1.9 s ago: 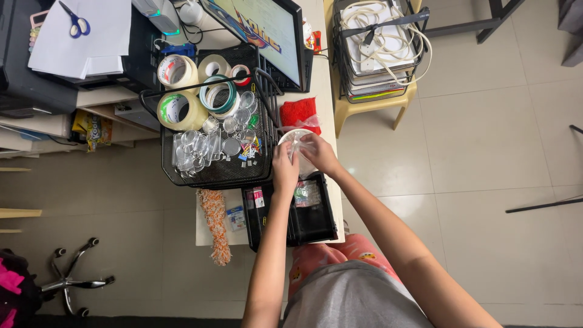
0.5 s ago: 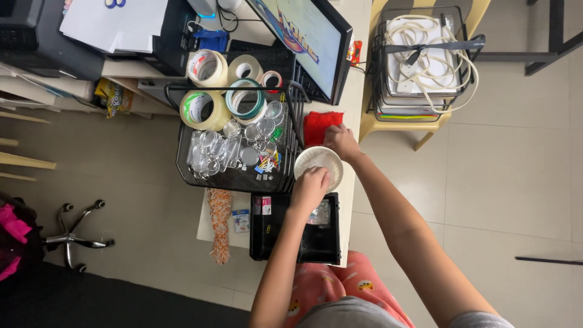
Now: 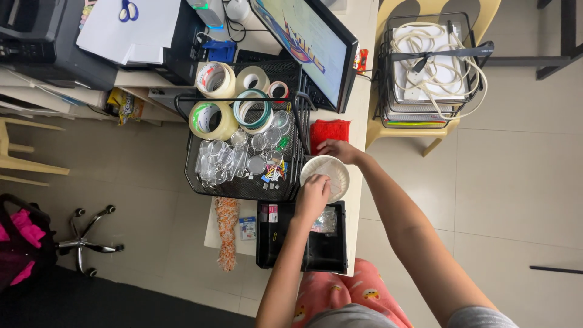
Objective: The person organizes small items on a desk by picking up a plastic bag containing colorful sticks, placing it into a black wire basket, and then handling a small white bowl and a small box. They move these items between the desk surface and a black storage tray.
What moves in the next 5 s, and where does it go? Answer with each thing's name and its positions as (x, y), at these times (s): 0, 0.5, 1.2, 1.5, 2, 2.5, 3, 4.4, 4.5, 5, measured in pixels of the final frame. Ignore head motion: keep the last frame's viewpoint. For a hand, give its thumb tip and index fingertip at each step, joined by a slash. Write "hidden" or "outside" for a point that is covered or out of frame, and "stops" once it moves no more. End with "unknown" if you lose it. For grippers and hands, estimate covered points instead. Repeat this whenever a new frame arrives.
small clear zip bag: hidden hidden (324, 180) (323, 191) (317, 222) (277, 237) (240, 217) (214, 209) (219, 208) (219, 204)
left hand: (328, 182)/(328, 180) (332, 184)/(330, 177) (326, 192)/(323, 183) (323, 201)/(320, 189) (310, 220)/(309, 218) (262, 244)/(264, 241) (217, 224)/(213, 218) (223, 228)/(201, 199) (226, 230)/(206, 196) (228, 219)/(212, 193)
right hand: (325, 161)/(319, 152) (325, 160)/(321, 159) (332, 175)/(329, 171) (333, 183)/(332, 180) (328, 219)/(329, 208) (294, 225)/(295, 222) (255, 207)/(257, 203) (225, 203)/(228, 196) (228, 201)/(232, 197) (231, 196)/(233, 193)

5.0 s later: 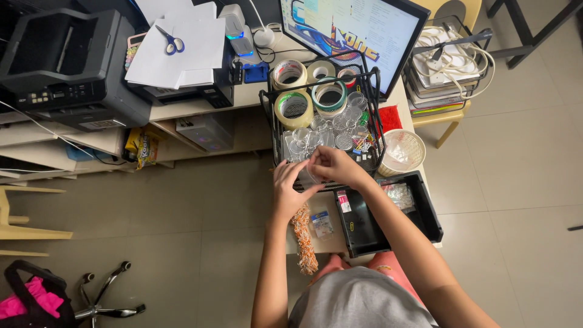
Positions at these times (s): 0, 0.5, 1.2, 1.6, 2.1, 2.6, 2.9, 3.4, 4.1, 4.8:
small clear zip bag: (307, 176) (302, 172) (308, 160) (313, 156) (316, 153) (322, 154) (325, 159) (334, 164) (358, 194) (372, 217)
round clear acrylic keychain: (309, 173) (304, 170) (307, 163) hidden hidden hidden hidden hidden hidden (371, 223)
left hand: (321, 185)/(306, 161) (315, 178)/(300, 157) (322, 164)/(303, 145) (326, 157)/(307, 138) (317, 149)/(313, 135) (313, 151)/(312, 149) (318, 153)/(317, 151) (328, 160)/(326, 158) (355, 189)/(352, 188) (361, 214)/(361, 203)
right hand: (313, 169)/(314, 167) (321, 154)/(312, 140) (318, 153)/(319, 143) (318, 144)/(318, 139) (324, 139)/(318, 142) (332, 147)/(333, 143) (330, 152)/(333, 140) (342, 157)/(344, 143) (361, 189)/(362, 178) (374, 214)/(375, 213)

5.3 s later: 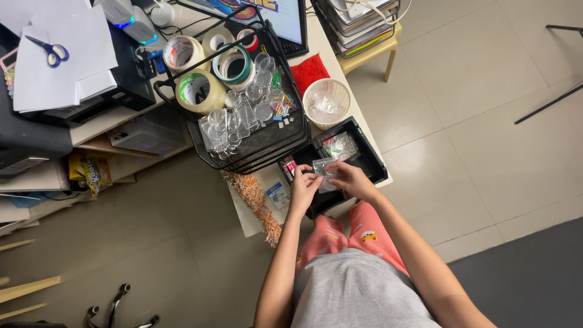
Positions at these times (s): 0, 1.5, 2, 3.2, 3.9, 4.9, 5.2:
small pink and white box: (291, 166) hidden (309, 161) (274, 190) (265, 188) (240, 160) (248, 177)
small blue and clear packet: (278, 196) (278, 196) (278, 196) (278, 196) hidden (287, 184) (307, 176)
left hand: (320, 178)/(312, 169) (306, 170)/(302, 163) (306, 172)/(300, 155) (288, 198)/(274, 183) (281, 195)/(270, 187) (262, 169)/(249, 156) (269, 187)/(256, 174)
right hand: (331, 181)/(328, 170) (332, 168)/(330, 160) (322, 187)/(319, 184) (310, 172)/(309, 168) (277, 188)/(280, 184) (293, 194)/(287, 181) (301, 197)/(285, 181)

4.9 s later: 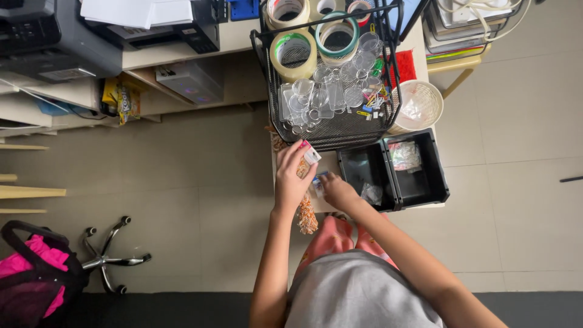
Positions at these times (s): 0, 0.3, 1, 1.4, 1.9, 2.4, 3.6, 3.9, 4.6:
small pink and white box: (310, 153) (307, 172) (394, 170) (441, 179) (444, 176) (451, 170) (443, 191) (437, 193) (443, 195)
small blue and clear packet: (321, 181) (345, 181) (412, 181) (398, 197) hidden hidden (415, 183) stops
left hand: (314, 163)/(306, 146) (312, 183)/(304, 166) (372, 184)/(373, 164) (407, 190)/(410, 171) (407, 187)/(408, 171) (411, 181)/(406, 165) (423, 198)/(410, 184) (414, 196)/(403, 189) (410, 193)/(408, 188)
right hand: (323, 193)/(322, 178) (326, 197)/(316, 175) (420, 189)/(418, 157) (413, 211)/(391, 178) (385, 192)/(390, 170) (391, 191)/(391, 179) (444, 192)/(444, 189) stops

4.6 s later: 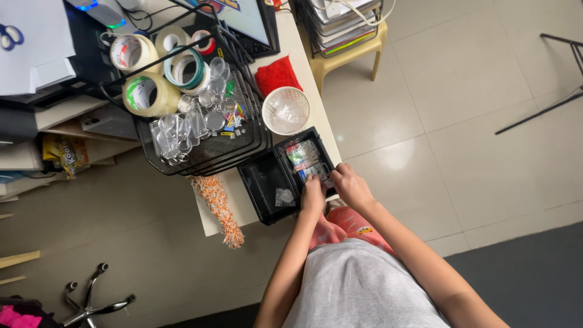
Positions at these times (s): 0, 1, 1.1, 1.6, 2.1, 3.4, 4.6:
small clear zip bag: hidden hidden hidden hidden (292, 117) (230, 151) (182, 169)
left hand: (323, 185)/(320, 180) (193, 160)/(189, 155) (194, 156)/(190, 153) (201, 145)/(197, 139) (246, 133)/(245, 130) (215, 143)/(213, 138) (176, 170)/(178, 169)
right hand: (334, 181)/(334, 177) (199, 146)/(183, 130) (200, 148)/(190, 138) (219, 126)/(214, 116) (305, 118)/(303, 118) (222, 138)/(213, 123) (179, 171)/(186, 168)

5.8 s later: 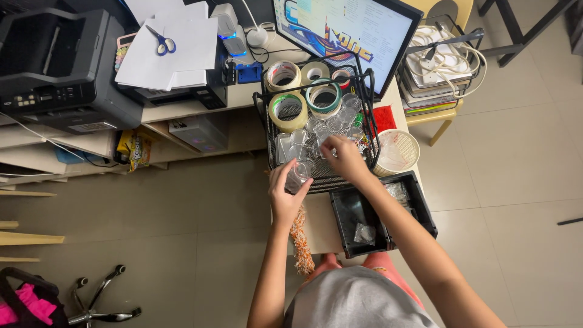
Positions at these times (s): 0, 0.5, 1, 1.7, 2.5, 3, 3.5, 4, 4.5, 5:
small clear zip bag: (298, 177) (300, 175) (303, 169) (311, 158) (312, 154) (319, 157) (325, 177) (352, 213) (357, 218) (352, 228)
round clear acrylic keychain: (302, 170) (303, 171) (304, 167) (309, 163) (311, 158) (319, 159) (334, 181) (347, 200) (357, 216) (352, 228)
round clear acrylic keychain: hidden hidden (322, 154) (315, 153) (314, 152) (319, 159) (334, 181) (347, 200) (357, 216) (352, 228)
left hand: (310, 180)/(294, 160) (313, 179)/(299, 159) (316, 174)/(302, 153) (323, 158)/(308, 137) (324, 154)/(312, 131) (310, 154)/(309, 150) (320, 170)/(318, 166) (347, 207)/(346, 206) (353, 221)/(346, 207) (353, 228)/(349, 222)
right hand: (320, 149)/(324, 151) (315, 159)/(307, 142) (327, 150)/(318, 138) (320, 148)/(317, 143) (319, 150)/(324, 144) (326, 152)/(329, 147) (327, 174)/(329, 158) (359, 216)/(360, 210) (365, 227)/(368, 208) (357, 227)/(352, 218)

